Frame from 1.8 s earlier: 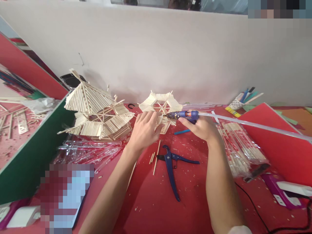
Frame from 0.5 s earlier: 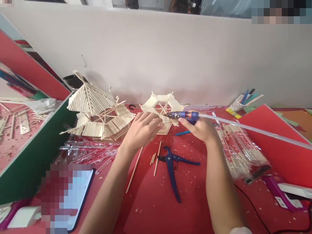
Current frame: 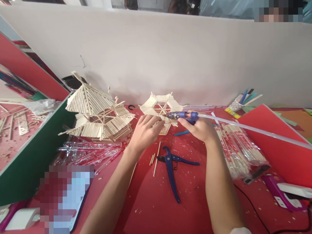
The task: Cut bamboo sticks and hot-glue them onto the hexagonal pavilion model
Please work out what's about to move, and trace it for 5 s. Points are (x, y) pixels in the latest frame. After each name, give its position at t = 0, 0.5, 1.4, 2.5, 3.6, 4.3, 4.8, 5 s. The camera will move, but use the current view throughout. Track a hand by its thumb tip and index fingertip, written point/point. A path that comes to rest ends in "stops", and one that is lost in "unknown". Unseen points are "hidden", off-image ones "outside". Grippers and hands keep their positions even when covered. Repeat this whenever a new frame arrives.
left hand: (161, 125)/(164, 124) (162, 125)/(164, 123) (162, 125)/(164, 123) (163, 125)/(166, 124) (148, 117)/(151, 115) (160, 125)/(162, 122) (163, 126)/(165, 126) (162, 126)/(165, 126)

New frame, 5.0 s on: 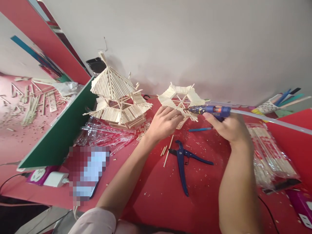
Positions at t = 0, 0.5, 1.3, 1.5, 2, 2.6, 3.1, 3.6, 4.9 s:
left hand: (180, 118)/(182, 118) (179, 117)/(182, 119) (186, 146)/(186, 149) (167, 139)/(168, 142) (156, 143)/(159, 140) (161, 146)/(162, 142) (162, 147)/(164, 144) (167, 145)/(166, 146) (192, 138)/(198, 137)

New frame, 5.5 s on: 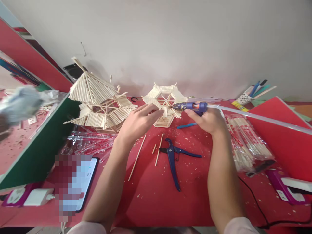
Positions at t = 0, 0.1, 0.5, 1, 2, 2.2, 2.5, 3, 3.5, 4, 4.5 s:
left hand: (155, 114)/(162, 114) (153, 113)/(163, 112) (157, 115)/(164, 114) (157, 113)/(162, 115) (158, 117)/(166, 117) (159, 117)/(167, 118) (164, 118)/(169, 119) (164, 117)/(169, 118) (165, 116)/(168, 116) (164, 116)/(167, 116) (164, 117)/(164, 108)

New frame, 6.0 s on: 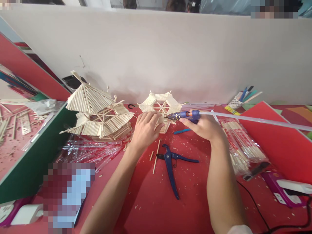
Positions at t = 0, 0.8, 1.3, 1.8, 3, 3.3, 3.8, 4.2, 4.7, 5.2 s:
blue hot glue gun: (188, 116) (189, 115) (188, 116) (187, 113) (193, 114) (194, 114) (195, 115) (195, 115) (195, 114) (205, 112)
left hand: (162, 123)/(162, 117) (158, 123)/(157, 113) (159, 124)/(158, 114) (162, 124)/(163, 122) (164, 127)/(170, 127) (175, 136)/(165, 133) (166, 130)/(165, 133) (148, 140)/(154, 134) (150, 159)/(155, 152) (150, 159)/(156, 153)
right hand: (181, 118)/(180, 118) (181, 118)/(181, 119) (181, 118)/(181, 119) (179, 116)/(180, 116) (185, 118)/(185, 119) (186, 118)/(187, 120) (186, 119)/(185, 119) (188, 119)/(185, 118) (188, 117)/(183, 114) (200, 117)/(196, 121)

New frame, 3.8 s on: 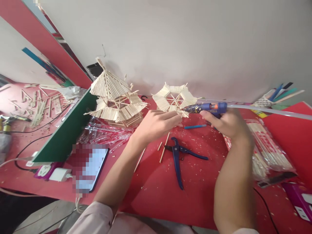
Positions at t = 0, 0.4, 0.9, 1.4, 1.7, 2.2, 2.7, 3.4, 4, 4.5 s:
blue hot glue gun: (211, 108) (211, 108) (212, 106) (225, 105) (224, 123) (195, 136) (195, 137) (198, 144) stops
medium-length bamboo stick: (164, 148) (164, 148) (164, 148) (164, 148) (164, 148) (164, 148) (164, 148) (164, 141) (163, 136) (173, 132)
short bamboo stick piece: (160, 146) (160, 146) (160, 146) (160, 146) (159, 146) (154, 142) hidden hidden hidden hidden
left hand: (177, 120)/(176, 123) (158, 128)/(164, 124) (158, 148)/(162, 142) (158, 147)/(164, 143) (157, 147)/(164, 143) (152, 145)/(159, 140) (161, 156)/(160, 148) unknown
right hand: (200, 111)/(199, 113) (202, 112)/(198, 111) (202, 110)/(197, 107) (216, 109)/(211, 114) (214, 135)/(220, 137) (191, 141)/(194, 140) (193, 141)/(198, 139) (181, 138)/(182, 142) (169, 145)/(170, 147) (163, 145)/(166, 144)

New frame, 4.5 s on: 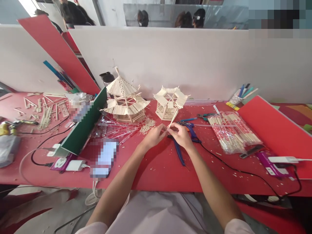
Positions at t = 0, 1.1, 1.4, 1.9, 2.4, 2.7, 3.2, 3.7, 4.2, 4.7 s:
medium-length bamboo stick: (173, 119) (179, 121) (179, 121) (178, 121) (178, 122) (179, 120) (178, 122) (183, 119) (178, 121) (175, 122)
left hand: (167, 132)/(167, 131) (170, 132)/(171, 128) (170, 131)/(171, 128) (169, 132)/(168, 127) (169, 131)/(168, 133) (169, 131)/(166, 131) (170, 131)/(166, 131) (153, 122)/(155, 123) (164, 128)/(166, 125) (167, 131)/(169, 131)
right hand: (166, 128)/(168, 129) (173, 124)/(173, 124) (173, 123)/(174, 124) (171, 125)/(171, 125) (169, 126)/(169, 127) (172, 124)/(173, 124) (173, 124)/(173, 124) (176, 121)/(176, 122) (170, 124)/(171, 125) (167, 127)/(167, 127)

